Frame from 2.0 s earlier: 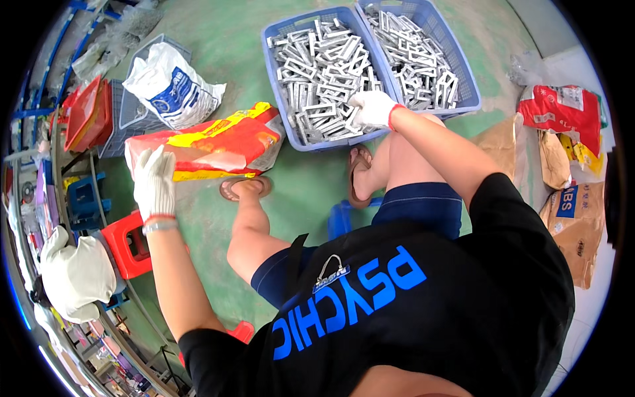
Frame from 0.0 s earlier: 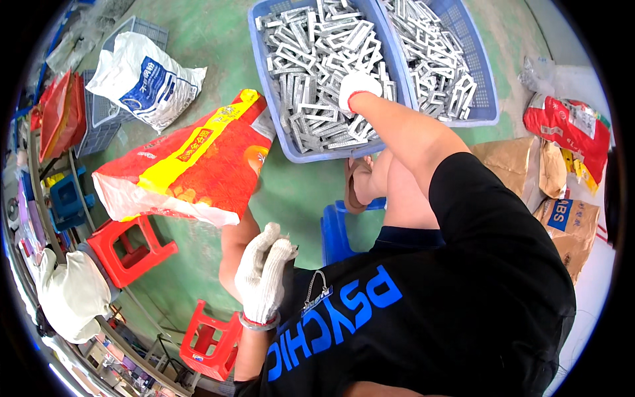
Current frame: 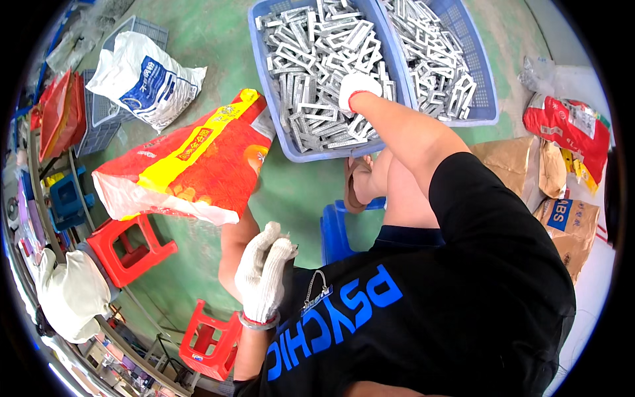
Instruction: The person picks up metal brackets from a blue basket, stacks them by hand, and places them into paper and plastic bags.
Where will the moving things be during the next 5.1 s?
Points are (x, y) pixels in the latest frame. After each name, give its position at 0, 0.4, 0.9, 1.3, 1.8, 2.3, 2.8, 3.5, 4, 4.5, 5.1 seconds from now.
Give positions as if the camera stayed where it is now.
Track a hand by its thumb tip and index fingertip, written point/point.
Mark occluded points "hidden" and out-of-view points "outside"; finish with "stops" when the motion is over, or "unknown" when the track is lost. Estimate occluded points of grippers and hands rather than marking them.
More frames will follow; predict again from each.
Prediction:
silver metal bracket: hidden (357, 107) (318, 216) (302, 285) (222, 278) hidden hidden hidden hidden hidden hidden
silver metal bracket: hidden (357, 109) (322, 227) (312, 290) (335, 249) (343, 255) (316, 304) (278, 293) (271, 297) (264, 297) (241, 283)
silver metal bracket: hidden (357, 112) (328, 238) (320, 295) (340, 254) (354, 248) (322, 291) (373, 277) (373, 291) (367, 330) (330, 306)
left hand: (280, 246)/(273, 228) (282, 253)/(273, 234) (320, 289)/(231, 217) (295, 320)/(262, 275) (190, 294)/(185, 276) (116, 195)/(111, 176) (286, 310)/(298, 286) (257, 316)/(244, 291) (257, 316)/(251, 288) (250, 315)/(253, 282) (220, 297)/(217, 276)
right hand: (348, 96)/(353, 91) (337, 107)/(338, 108) (354, 244)/(311, 216) (340, 289)/(314, 275) (333, 247)/(315, 240) (351, 246)/(327, 237) (329, 305)/(310, 283) (384, 275)/(334, 276) (379, 293)/(340, 287) (369, 337)/(338, 325) (336, 325)/(320, 297)

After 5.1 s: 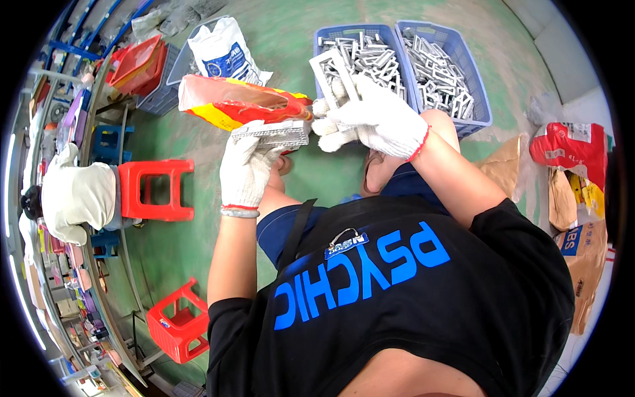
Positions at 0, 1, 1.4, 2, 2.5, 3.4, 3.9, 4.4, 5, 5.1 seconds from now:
clear plastic bag: hidden hidden hidden hidden hidden hidden (445, 175) (445, 175) (434, 188) (434, 189)
silver metal bracket: (271, 134) (293, 151) (290, 155) (259, 149) (249, 141) (283, 133) (401, 86) (440, 190) hidden hidden
silver metal bracket: (335, 87) (307, 126) (304, 128) (246, 85) hidden hidden hidden hidden hidden hidden
left hand: (251, 136)/(257, 122) (272, 145)/(277, 130) (270, 147)/(275, 133) (240, 151)/(247, 138) (227, 148)/(232, 133) (256, 120)/(268, 101) (344, 98)/(343, 87) (322, 114)/(323, 109) (312, 125)/(309, 123) (311, 127)/(309, 124)
right hand: (337, 110)/(330, 100) (334, 136)/(313, 111) (322, 136)/(309, 108) (245, 90)/(252, 80) (257, 100)/(250, 95) (308, 163)/(312, 143) (427, 96)/(423, 87) (443, 200)/(444, 202) (422, 206)/(427, 221) (420, 206)/(423, 223)

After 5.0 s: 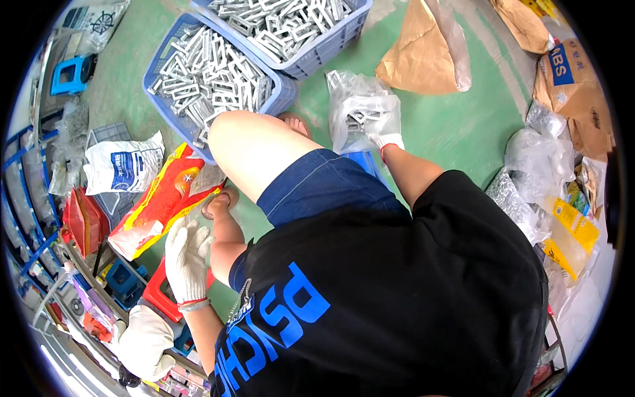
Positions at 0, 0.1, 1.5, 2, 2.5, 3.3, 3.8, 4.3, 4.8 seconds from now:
brown paper bag: (425, 54) (425, 54) (425, 54) (420, 36) (422, 46) (424, 60) stops
clear plastic bag: (363, 111) (364, 112) (378, 97) (378, 105) stops
left hand: (179, 233)/(182, 219) (181, 233)/(183, 220) (185, 200)/(186, 188) (190, 200)/(193, 189) (198, 202)/(201, 194) (201, 195)/(203, 195) (201, 199)/(201, 202) (198, 196)/(196, 200) (196, 195)/(196, 201)
right hand: (367, 133)/(385, 140) (365, 134)/(383, 144) (405, 132)/(409, 140) (432, 56)/(444, 47) (403, 78)/(404, 71) (408, 41)/(407, 37) stops

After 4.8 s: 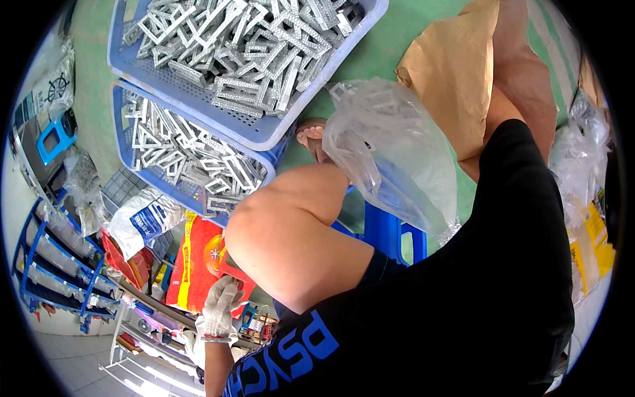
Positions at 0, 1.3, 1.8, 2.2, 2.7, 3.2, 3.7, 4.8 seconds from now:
stack of silver metal brackets: hidden (237, 394) (248, 375) (243, 377) (238, 377) (236, 371) (235, 364) (233, 369)
left hand: (230, 287)/(229, 279) (235, 362)/(196, 331) (241, 365)/(208, 364) (239, 369)/(207, 367) (236, 369)/(206, 366) (236, 367)/(205, 363) (231, 351)/(199, 353) (240, 366)/(209, 360)
right hand: (431, 23)/(427, 14) (278, 394)/(252, 375) (292, 395)/(244, 369) outside/(232, 374) outside/(226, 377) outside/(217, 374) (244, 395)/(220, 363) (251, 377)/(196, 380)

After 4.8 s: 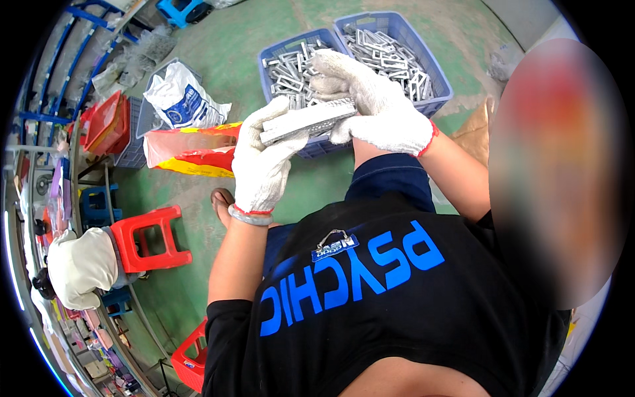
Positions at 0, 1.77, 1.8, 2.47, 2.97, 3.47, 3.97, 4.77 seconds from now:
brown paper bag: (474, 134) (481, 138) (482, 138) (495, 137) (491, 49) (313, 32) (292, 91) (309, 91)
left hand: (294, 141)/(278, 102) (177, 150)/(174, 143) (177, 150)/(173, 144) (215, 136)/(209, 127) (309, 85)/(316, 85) (249, 74)/(276, 61) (277, 132)/(294, 143) (271, 137)/(282, 140)
right hand: (344, 126)/(319, 59) (491, 150)/(488, 157) (493, 148)/(490, 155) (524, 129)/(522, 129) unknown

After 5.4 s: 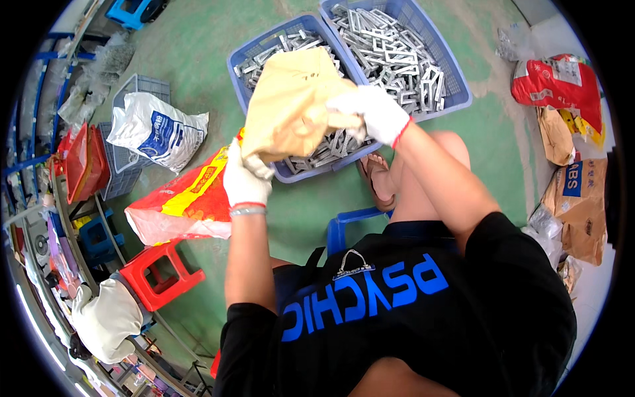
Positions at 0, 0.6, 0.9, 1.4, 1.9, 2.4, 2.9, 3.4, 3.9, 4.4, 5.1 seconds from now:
brown paper bag: (293, 104) (232, 66) (218, 48) (472, 39) (472, 126) (478, 133) (474, 114) stops
silver metal bracket: hidden hidden hidden hidden hidden hidden hidden hidden (282, 72) (274, 165) (284, 283)
left hand: (235, 139)/(246, 147) (104, 57)/(105, 84) (62, 65)/(74, 98) (304, 64)/(307, 91) (252, 196)/(262, 203) (276, 213)/(278, 221) (287, 234)/(291, 238) (293, 242)/(296, 243) (289, 220)/(294, 214) (280, 223)/(285, 208) (246, 293)/(265, 272)
right hand: (335, 101)/(333, 112) outside unknown

